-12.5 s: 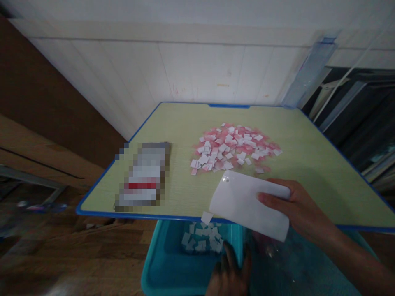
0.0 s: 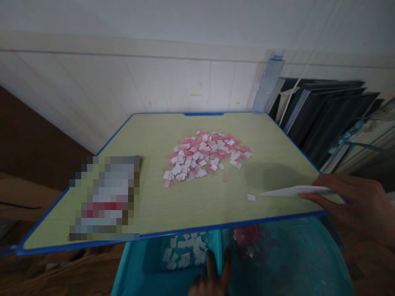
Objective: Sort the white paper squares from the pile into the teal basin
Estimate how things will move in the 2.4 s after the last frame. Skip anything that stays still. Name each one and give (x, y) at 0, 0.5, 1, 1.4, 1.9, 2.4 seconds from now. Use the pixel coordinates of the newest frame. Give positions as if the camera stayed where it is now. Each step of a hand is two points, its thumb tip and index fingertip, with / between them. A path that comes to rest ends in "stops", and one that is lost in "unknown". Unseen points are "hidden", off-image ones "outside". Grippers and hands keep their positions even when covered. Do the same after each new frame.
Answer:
white plastic scraper: (296, 192) (282, 193) (225, 212) (207, 221) (234, 195) (264, 170)
white paper square: (252, 197) (247, 197) (199, 224) (182, 231) hidden hidden
right hand: (305, 194)/(307, 193) (290, 193)/(296, 198) (238, 199)/(245, 211) (222, 204)/(226, 217) (237, 192)/(243, 195) (269, 172)/(278, 174)

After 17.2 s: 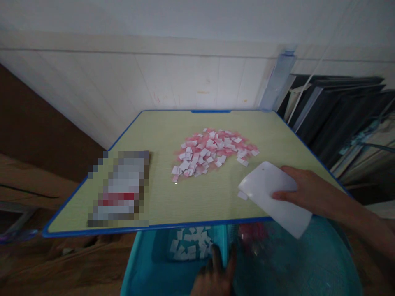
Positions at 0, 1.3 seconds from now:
white plastic scraper: (275, 197) (192, 227)
right hand: (274, 190)/(274, 183) (208, 230)/(201, 231)

